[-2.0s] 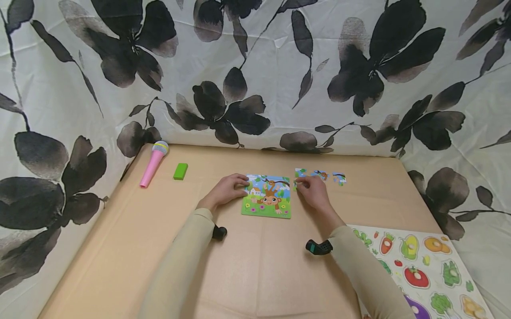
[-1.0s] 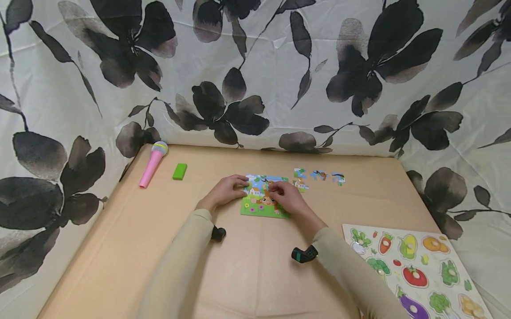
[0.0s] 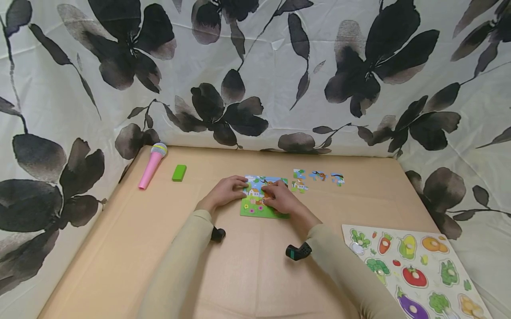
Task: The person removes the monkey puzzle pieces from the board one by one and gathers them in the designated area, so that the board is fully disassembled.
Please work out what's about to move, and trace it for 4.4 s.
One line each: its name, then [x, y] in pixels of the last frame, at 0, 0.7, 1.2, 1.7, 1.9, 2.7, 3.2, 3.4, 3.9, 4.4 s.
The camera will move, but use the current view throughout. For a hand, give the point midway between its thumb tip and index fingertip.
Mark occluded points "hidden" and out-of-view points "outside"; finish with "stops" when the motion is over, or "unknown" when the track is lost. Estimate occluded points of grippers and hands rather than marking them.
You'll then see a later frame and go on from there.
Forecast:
jigsaw piece with monkey body: [265, 196] [265, 195] [266, 194] [266, 195] [267, 195] [271, 194] [276, 192] [281, 193] [301, 191] [320, 190]
right hand: [261, 195] [260, 196] [261, 195] [261, 195] [261, 196] [265, 196] [272, 187] [277, 187] [299, 187] [319, 187]

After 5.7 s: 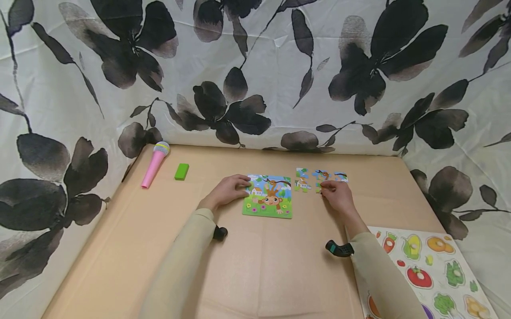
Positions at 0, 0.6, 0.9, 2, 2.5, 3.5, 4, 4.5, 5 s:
right hand: [321, 188] [287, 187] [279, 190] [277, 197] [275, 197] [276, 199] [275, 198] [275, 197] [281, 191]

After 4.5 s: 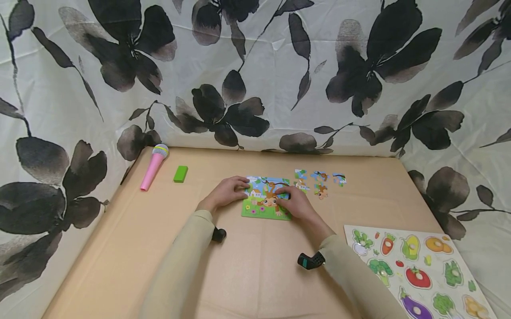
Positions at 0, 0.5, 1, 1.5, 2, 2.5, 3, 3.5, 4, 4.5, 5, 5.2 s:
jigsaw piece with sky and bush: [282, 196] [287, 193] [304, 190] [329, 186] [347, 190] [344, 193] stops
right hand: [274, 198] [280, 192] [298, 189] [323, 184] [344, 189] [341, 193] [340, 193] [341, 192] [324, 189] [271, 200] [256, 204] [255, 206]

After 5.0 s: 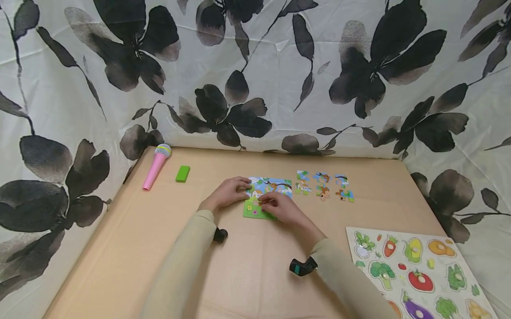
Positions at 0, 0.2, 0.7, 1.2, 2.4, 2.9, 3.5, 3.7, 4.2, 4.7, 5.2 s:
green corner jigsaw piece with flowers: [254, 209] [254, 209] [254, 209] [253, 208] [255, 207] [258, 205] [271, 202] [278, 202] [298, 207] [303, 207] [303, 205]
right hand: [258, 205] [257, 207] [253, 209] [251, 208] [252, 210] [259, 203] [267, 199] [274, 200] [296, 205] [302, 205] [302, 204]

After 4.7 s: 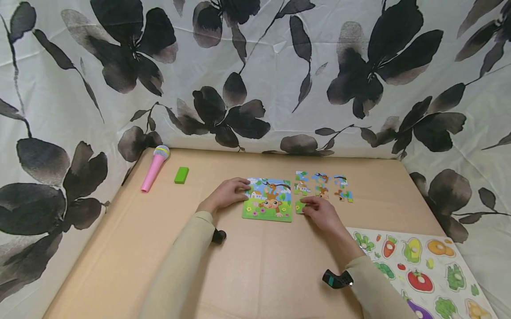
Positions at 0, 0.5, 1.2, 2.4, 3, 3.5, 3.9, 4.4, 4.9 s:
right hand: [301, 206] [301, 205] [300, 207] [290, 204] [269, 206] [266, 210] stops

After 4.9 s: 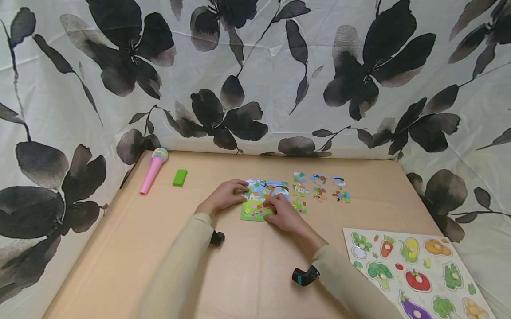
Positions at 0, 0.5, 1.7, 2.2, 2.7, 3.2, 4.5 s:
green edge jigsaw piece with grass: [264, 212] [264, 210] [268, 211] [270, 210] [275, 206] [295, 207] [319, 211]
right hand: [262, 213] [263, 213] [263, 213] [264, 212] [268, 206] [294, 206] [322, 209]

